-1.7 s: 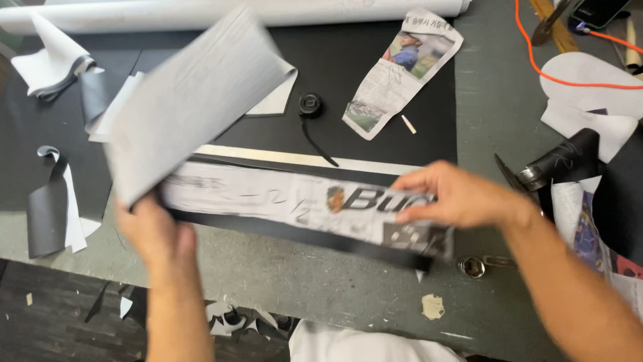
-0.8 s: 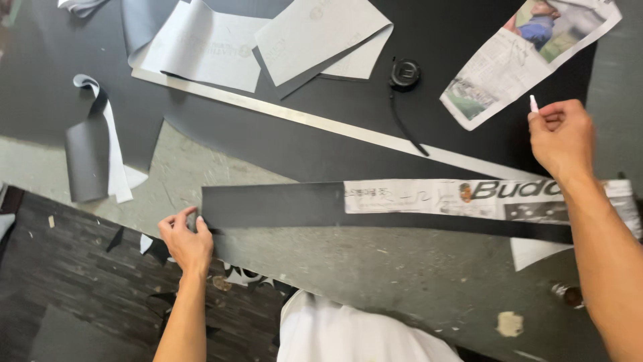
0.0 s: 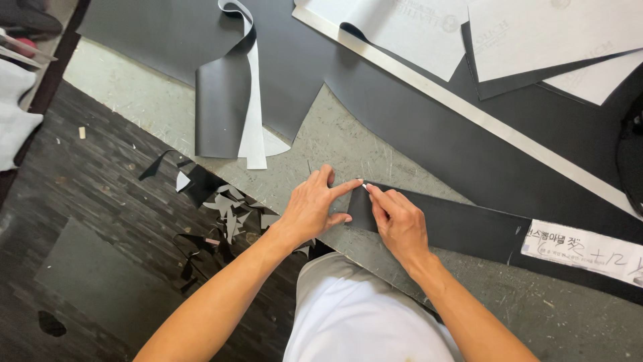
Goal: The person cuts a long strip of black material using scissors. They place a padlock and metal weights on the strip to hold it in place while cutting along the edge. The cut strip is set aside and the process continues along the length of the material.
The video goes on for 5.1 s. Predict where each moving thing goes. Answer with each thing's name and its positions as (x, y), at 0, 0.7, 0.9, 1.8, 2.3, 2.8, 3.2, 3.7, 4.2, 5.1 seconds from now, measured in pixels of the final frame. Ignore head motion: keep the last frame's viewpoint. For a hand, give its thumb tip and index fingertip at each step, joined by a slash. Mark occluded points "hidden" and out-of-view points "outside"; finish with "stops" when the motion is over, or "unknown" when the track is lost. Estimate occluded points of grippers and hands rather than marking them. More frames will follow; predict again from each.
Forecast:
long newspaper pattern with 'Buddy' print: (585, 251) (585, 251) (585, 251) (585, 251) (585, 251) outside outside hidden hidden hidden
white chalk stick: (366, 187) (362, 214) (408, 212) (477, 235) hidden hidden hidden hidden hidden outside
long metal ruler: (472, 113) (472, 113) (472, 113) (472, 113) (472, 113) (472, 113) (472, 113) (530, 120) (544, 101) outside
left hand: (348, 222)/(361, 181) (348, 222)/(361, 182) (351, 220)/(362, 182) (421, 240)/(452, 208) (425, 238)/(454, 204) (399, 232)/(426, 198) (524, 247)/(529, 213) outside outside outside
right hand: (372, 202)/(368, 187) (374, 228)/(370, 214) (415, 227)/(412, 209) (470, 246)/(468, 232) (527, 252)/(526, 237) outside outside unknown

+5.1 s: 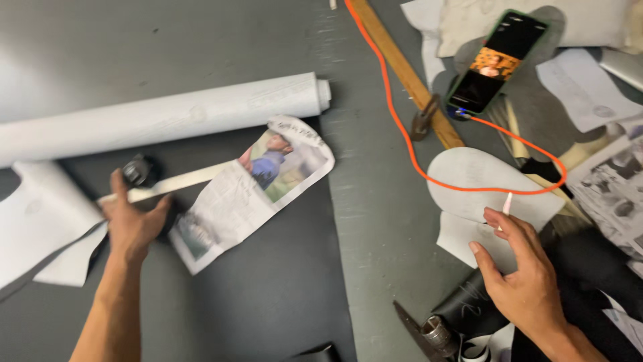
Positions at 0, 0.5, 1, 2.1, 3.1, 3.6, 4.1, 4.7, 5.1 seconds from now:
long black leather strip with white backing: (316, 355) (316, 355) (316, 355) (316, 355) (316, 355) outside outside outside outside
white chalk stick: (506, 206) (542, 188) (606, 262) hidden outside hidden hidden hidden outside
long metal ruler: (166, 186) (143, 197) stops
newspaper pattern with colour photo: (251, 189) (244, 207) stops
roll of white-backed leather: (166, 119) (197, 100) outside stops
left hand: (168, 198)/(107, 171) (249, 134)/(218, 85) (278, 158)/(272, 133) (231, 347)/(218, 327) outside outside outside outside outside
right hand: (475, 247)/(490, 211) (518, 224)/(527, 195) (577, 287)/(583, 268) (527, 109)/(495, 70) outside outside outside outside/(284, 355) outside

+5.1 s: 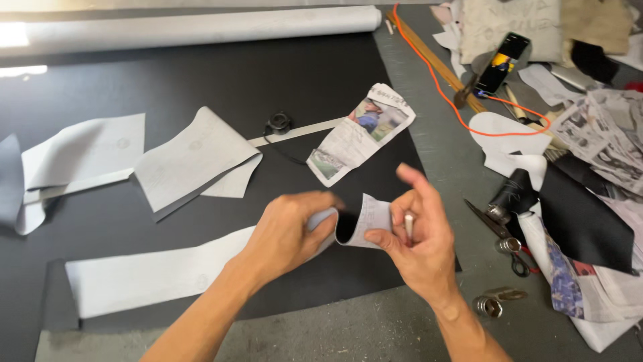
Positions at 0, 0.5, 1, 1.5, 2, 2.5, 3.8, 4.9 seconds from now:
long black leather strip with white backing: (226, 259) (179, 191) (263, 258) (237, 268) (242, 262) (261, 256) (254, 252) (271, 251)
left hand: (335, 222)/(338, 209) (142, 112)/(133, 83) (180, 220)/(178, 214) (132, 263)/(112, 262) (163, 278)/(136, 273) (166, 271)/(141, 260) (166, 280)/(142, 273) (151, 281)/(124, 272)
right hand: (359, 242)/(385, 204) (327, 276)/(332, 264) (444, 200)/(452, 186) (401, 229)/(406, 209) (395, 238)/(401, 219) (409, 255)/(409, 236) (392, 260)/(391, 242) (387, 265)/(389, 253)

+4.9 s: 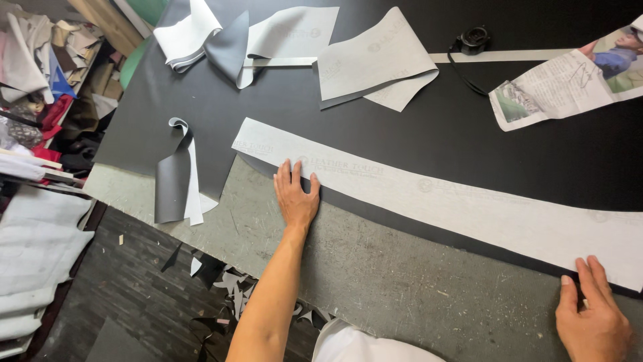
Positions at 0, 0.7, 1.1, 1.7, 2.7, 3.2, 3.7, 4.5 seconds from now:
long black leather strip with white backing: (422, 196) (391, 200) stops
brass padlock: outside outside outside outside (506, 206) stops
metal socket weight: outside outside outside outside (334, 176) (260, 146) (261, 162) (267, 154)
metal socket weight: outside outside outside outside (639, 241) stops
long metal socket weight: outside outside outside outside hidden hidden (617, 182) (335, 173)
left hand: (313, 177)/(297, 161) (344, 194)/(332, 183) outside outside (349, 169)/(332, 166) (269, 139)/(257, 138) (273, 163)/(261, 155) (295, 182)/(270, 167)
right hand: (568, 282)/(581, 269) outside outside outside outside unknown

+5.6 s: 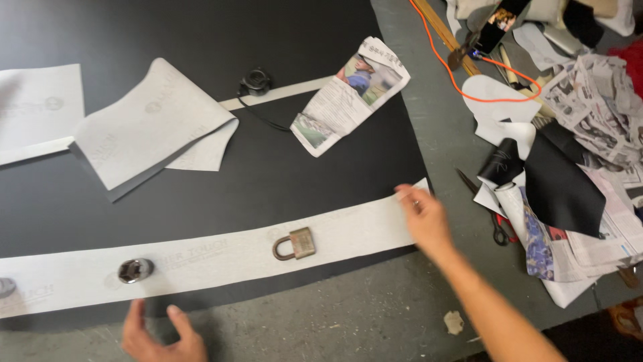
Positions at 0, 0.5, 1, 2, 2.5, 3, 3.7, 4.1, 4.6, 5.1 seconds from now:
metal socket weight: (414, 204) (434, 209) stops
scissors with red and black handles: (487, 209) (487, 209) (487, 209) (453, 290) (472, 311) (459, 297) (456, 279) (454, 266) (451, 248) (451, 237)
left hand: (175, 309)/(141, 305) (357, 279)/(351, 261) (422, 228)/(401, 198) (420, 229)/(418, 207) (422, 238)/(417, 202) (421, 243)/(413, 202) (420, 232)/(415, 205) stops
right hand: (400, 198)/(397, 190) (440, 211)/(439, 197) (482, 244)/(482, 223) (452, 343)/(440, 326) outside/(454, 354) (434, 345)/(436, 335) (431, 327)/(435, 320) (430, 315)/(435, 310) (426, 296)/(431, 292) (425, 281)/(430, 278)

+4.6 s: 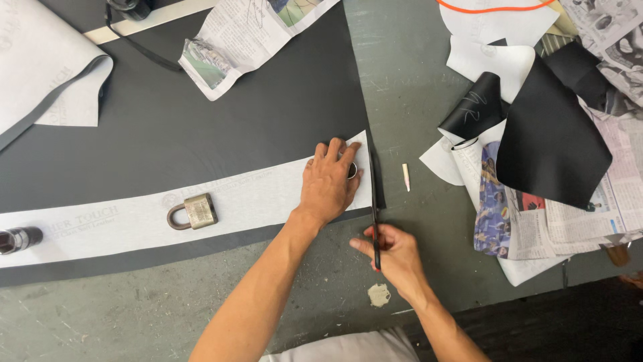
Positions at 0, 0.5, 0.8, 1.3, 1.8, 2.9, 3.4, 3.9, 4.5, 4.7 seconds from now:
scissors with red and black handles: (375, 209) (375, 197) (376, 197) (385, 192) (422, 220) (403, 217) (394, 223) (377, 227) (351, 231) (333, 233)
left hand: (360, 174)/(358, 145) (360, 173)/(358, 144) (360, 172)/(359, 142) (370, 176)/(352, 137) (352, 242)/(366, 238) (357, 235)/(367, 237) (360, 237)/(369, 237) (364, 239)/(374, 240) stops
right hand: (355, 246)/(366, 240) (356, 231)/(367, 226) (356, 229)/(367, 225) (374, 229)/(377, 226) (457, 252)/(447, 235) (439, 249)/(436, 229) (427, 253)/(424, 230) (408, 258)/(407, 233) (378, 260)/(375, 237) (362, 264)/(366, 243)

